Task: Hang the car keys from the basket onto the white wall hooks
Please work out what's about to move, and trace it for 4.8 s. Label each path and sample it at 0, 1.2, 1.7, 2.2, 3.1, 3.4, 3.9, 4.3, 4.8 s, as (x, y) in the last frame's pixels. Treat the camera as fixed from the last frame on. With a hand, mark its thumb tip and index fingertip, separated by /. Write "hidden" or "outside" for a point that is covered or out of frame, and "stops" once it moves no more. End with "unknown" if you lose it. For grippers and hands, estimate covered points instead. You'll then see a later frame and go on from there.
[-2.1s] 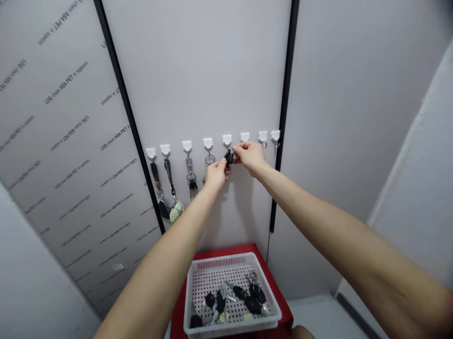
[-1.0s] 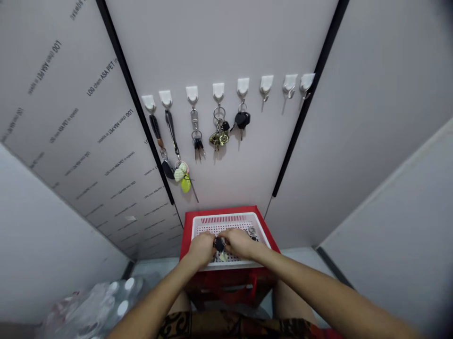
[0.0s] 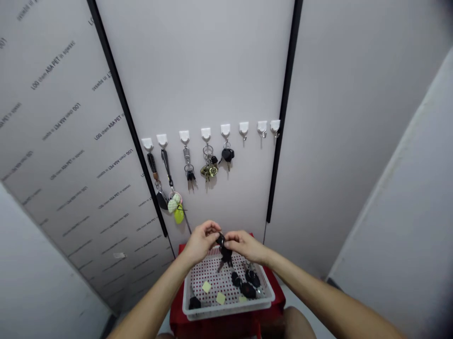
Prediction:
bunch of black-headed keys: (224, 251) (246, 144) (244, 150) stops
keys with dark oval fob: (246, 288) (246, 288) (246, 288) (244, 285) (241, 237) (252, 176) (261, 148) stops
black keys with metal rings: (252, 276) (252, 276) (252, 276) (252, 276) (252, 276) (252, 276) (252, 276) (252, 276) (242, 274)
left hand: (219, 235)/(220, 232) (242, 154)/(243, 141) (239, 209)/(242, 197) (236, 290)/(241, 279) (238, 226)/(238, 222) (253, 181)/(251, 168) (266, 173)/(264, 159) (240, 235)/(240, 224) (237, 284)/(240, 273)
right hand: (224, 243)/(222, 246) (250, 135)/(247, 139) (253, 174)/(247, 169) (247, 277)/(245, 278) (242, 222)/(242, 226) (257, 165)/(257, 169) (267, 134)/(269, 138) (258, 179)/(254, 175) (249, 279)/(247, 275)

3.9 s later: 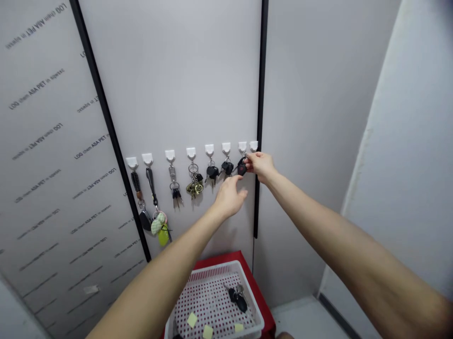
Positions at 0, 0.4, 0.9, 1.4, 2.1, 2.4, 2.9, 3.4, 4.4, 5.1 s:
keychain with green charms and black strap: (159, 219) (159, 219) (159, 219) (159, 219) (159, 219) (159, 219) (159, 219) (159, 219) (127, 209) (133, 183)
keys with silver clip: (175, 187) (175, 187) (175, 187) (175, 187) (175, 187) (175, 187) (175, 187) (175, 187) (159, 166) (194, 249)
black keys with metal rings: (238, 299) (238, 299) (228, 301) (229, 257) (257, 162) (257, 166) stops
left hand: (246, 191)/(243, 178) (225, 255)/(226, 243) (224, 313)/(227, 299) (233, 256)/(236, 253) (259, 176)/(256, 161) (259, 181)/(254, 167) (207, 245)/(200, 229) (179, 205)/(146, 172) (133, 168)/(136, 175) (145, 150)/(134, 158)
right hand: (246, 155)/(247, 158) (240, 196)/(237, 193) (236, 305)/(234, 300) (228, 245)/(228, 251) (259, 153)/(260, 155) (259, 156)/(259, 158) (230, 252)/(219, 235) (182, 203)/(198, 165) (160, 163)/(161, 160) (194, 243)/(188, 241)

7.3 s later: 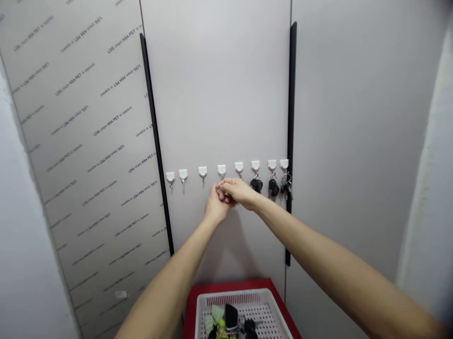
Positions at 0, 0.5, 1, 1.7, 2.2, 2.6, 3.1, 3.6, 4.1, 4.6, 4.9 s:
keychain with brass ornaments: (224, 193) (227, 177) (231, 172) (240, 243) hidden hidden hidden hidden hidden hidden hidden
bunch of black-headed keys: hidden (242, 188) (252, 168) (248, 166) (255, 164) (240, 162) (237, 260) (239, 321) hidden hidden hidden
bunch of black-headed keys: (256, 185) (256, 185) (256, 185) (256, 185) (256, 185) (256, 185) (256, 185) (261, 178) (247, 230) (244, 326) hidden
keys with dark oval fob: (273, 187) (273, 187) (273, 187) (273, 187) (273, 187) (273, 187) (273, 187) (273, 187) (273, 187) (274, 185) (284, 160)
left hand: (234, 203)/(222, 187) (227, 174)/(224, 175) (225, 162)/(227, 159) (239, 225)/(243, 223) outside (242, 275)/(244, 268) (235, 248)/(233, 250) outside/(244, 324) (230, 265)/(233, 262) (241, 330)/(247, 323) (241, 328)/(246, 326)
right hand: (222, 190)/(218, 189) (239, 191)/(243, 184) (248, 170)/(245, 168) (249, 165)/(245, 161) (262, 158)/(257, 155) (245, 148)/(239, 147) (240, 235)/(235, 238) (266, 181)/(263, 176) (247, 213)/(243, 216) (278, 181)/(279, 184) (291, 155)/(287, 157)

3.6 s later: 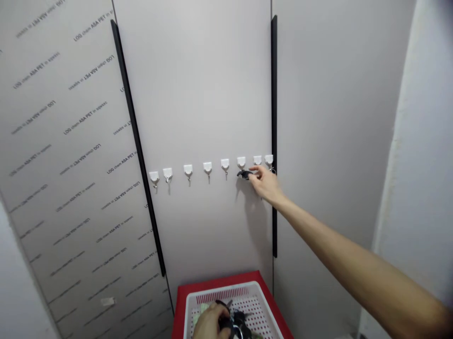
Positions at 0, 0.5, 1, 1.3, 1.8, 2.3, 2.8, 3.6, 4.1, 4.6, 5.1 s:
keychain with green charms and black strap: (202, 310) (202, 310) (202, 310) (202, 310) (202, 310) (202, 310) (202, 310) (202, 310) (205, 323) (210, 332) (198, 295)
bunch of black-headed keys: (245, 174) (231, 226) (232, 320) hidden hidden hidden hidden hidden hidden hidden hidden
keys with dark oval fob: (258, 183) (258, 183) (259, 180) (267, 155) hidden hidden hidden hidden hidden hidden hidden
black keys with metal rings: (270, 181) (270, 181) (270, 181) (270, 181) (276, 173) (245, 288) (244, 305) (244, 305) (244, 305) hidden hidden
left hand: (224, 335)/(231, 319) (214, 263)/(219, 259) (228, 325)/(234, 318) (228, 323)/(233, 320) (226, 324)/(232, 323) (212, 300)/(214, 299) (194, 212)/(202, 238) (192, 230)/(197, 261) (207, 335)/(209, 325) (200, 331)/(209, 315) (187, 290)/(192, 287)
right hand: (249, 177)/(246, 172) (229, 210)/(226, 213) (261, 176)/(262, 179) (272, 150)/(269, 152) (274, 170)/(274, 173) (252, 290)/(251, 292) (227, 205)/(228, 234) (217, 223)/(220, 253) (216, 326)/(210, 312) (235, 316)/(229, 310) (227, 318)/(219, 304)

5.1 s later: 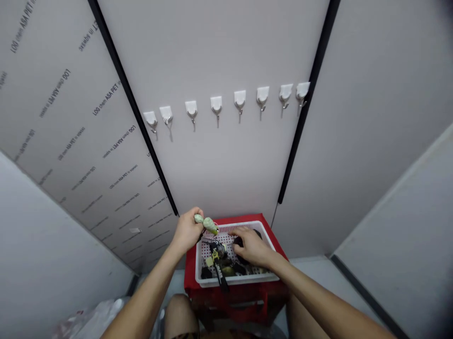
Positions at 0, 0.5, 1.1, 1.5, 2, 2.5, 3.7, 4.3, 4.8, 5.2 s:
keychain with green charms and black strap: (210, 230) (205, 224) (190, 208) (206, 219) (205, 224) (198, 232) (170, 175) (167, 180) stops
left hand: (199, 225)/(203, 223) (198, 225)/(198, 218) (183, 215)/(180, 204) (200, 233)/(195, 227) (185, 205)/(201, 216) (195, 201)/(199, 200) (146, 136)/(147, 136) (198, 224)/(202, 221) (222, 250)/(219, 246) (216, 240)/(219, 233)
right hand: (234, 245)/(227, 235) (230, 248)/(222, 242) (221, 238)/(219, 238) (222, 198)/(220, 201) (209, 224)/(196, 220) (196, 213)/(192, 213) (157, 138)/(158, 147) (202, 217)/(200, 217) (233, 252)/(229, 246) (225, 249)/(221, 249)

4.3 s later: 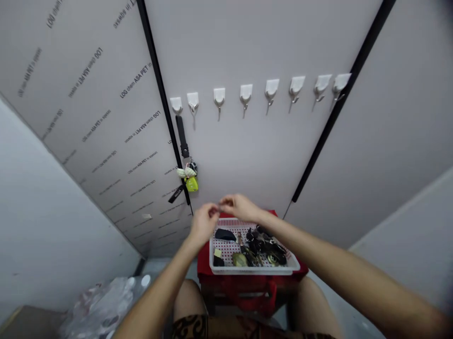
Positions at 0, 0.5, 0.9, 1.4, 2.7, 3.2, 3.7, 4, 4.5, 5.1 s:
black key fob with black and brown strap: (227, 235) (230, 231) (232, 228) (233, 214) (200, 148) (210, 148) stops
bunch of black-headed keys: hidden hidden hidden hidden hidden hidden (244, 241) (233, 231) (232, 200) (219, 121)
left hand: (216, 213)/(220, 211) (237, 240)/(233, 236) (232, 230)/(235, 224) (235, 219)/(230, 214) (204, 145)/(206, 150) (212, 199)/(208, 190) (240, 237)/(244, 236) (233, 221)/(233, 226) (231, 189)/(229, 188) (222, 121)/(223, 111)
right hand: (221, 207)/(218, 207) (247, 243)/(243, 237) (241, 240)/(236, 239) (244, 207)/(242, 204) (195, 124)/(197, 124) (249, 229)/(245, 225) (258, 230)/(252, 231) (257, 227)/(254, 229) (235, 189)/(234, 194) (223, 108)/(222, 115)

